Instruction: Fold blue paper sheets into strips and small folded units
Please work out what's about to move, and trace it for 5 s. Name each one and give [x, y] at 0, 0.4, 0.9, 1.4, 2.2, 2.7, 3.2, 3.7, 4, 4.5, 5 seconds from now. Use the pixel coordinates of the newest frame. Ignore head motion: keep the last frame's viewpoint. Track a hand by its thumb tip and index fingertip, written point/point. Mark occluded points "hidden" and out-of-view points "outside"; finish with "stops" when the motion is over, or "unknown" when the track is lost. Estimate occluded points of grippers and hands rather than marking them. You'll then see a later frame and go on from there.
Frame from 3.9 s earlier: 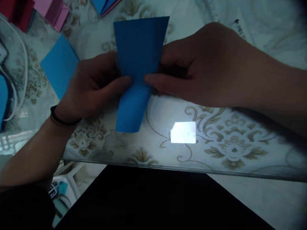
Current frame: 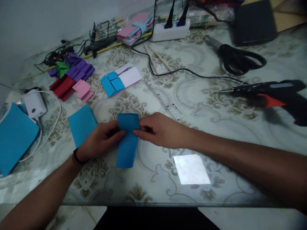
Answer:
left hand: [126, 132]/[131, 129] [126, 132]/[132, 129] [126, 132]/[130, 132] [126, 133]/[129, 132] [126, 132]/[127, 134] [126, 132]/[130, 130] [126, 132]/[130, 131] [126, 132]/[125, 136] [126, 133]/[128, 134] [125, 132]/[127, 134] [125, 132]/[126, 135]

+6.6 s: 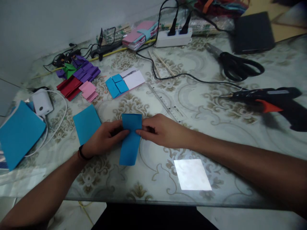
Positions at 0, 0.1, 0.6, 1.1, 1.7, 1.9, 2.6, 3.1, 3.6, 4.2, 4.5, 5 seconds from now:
left hand: [129, 132]/[130, 133] [129, 132]/[130, 134] [129, 132]/[133, 131] [130, 132]/[132, 132] [129, 132]/[131, 133] [129, 132]/[131, 133] [129, 132]/[132, 132] [129, 132]/[133, 132] [130, 132]/[131, 133] [130, 133]/[133, 131] [130, 132]/[135, 128] [131, 133]/[135, 128]

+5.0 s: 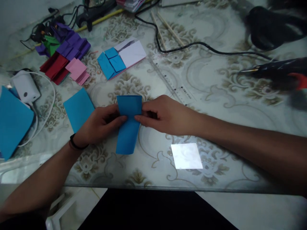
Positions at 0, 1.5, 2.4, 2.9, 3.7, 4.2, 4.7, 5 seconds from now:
left hand: [128, 119]/[133, 114] [127, 119]/[132, 114] [126, 119]/[130, 117] [125, 119]/[130, 118] [126, 119]/[129, 118] [127, 119]/[130, 117] [126, 119]/[130, 118] [126, 119]/[129, 119]

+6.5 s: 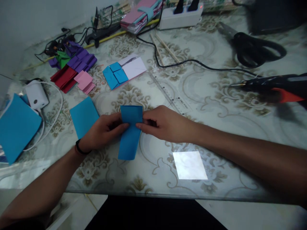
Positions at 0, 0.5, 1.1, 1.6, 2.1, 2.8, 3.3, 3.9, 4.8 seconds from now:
left hand: [129, 126]/[130, 126] [129, 126]/[133, 124] [130, 126]/[133, 124] [131, 126]/[135, 122] [130, 126]/[134, 121] [129, 127]/[132, 125] [129, 127]/[130, 127] [129, 127]/[130, 127] [130, 127]/[134, 122]

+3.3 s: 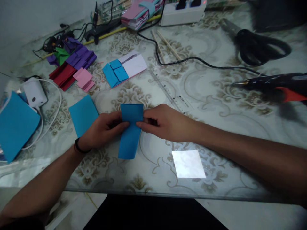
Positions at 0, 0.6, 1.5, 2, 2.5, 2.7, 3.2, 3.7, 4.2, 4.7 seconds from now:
left hand: [129, 125]/[130, 126] [129, 125]/[130, 126] [130, 126]/[134, 121] [129, 125]/[133, 123] [128, 124]/[126, 128] [129, 124]/[126, 127] [128, 124]/[127, 128] [129, 124]/[129, 127] [128, 124]/[131, 124] [129, 125]/[131, 124]

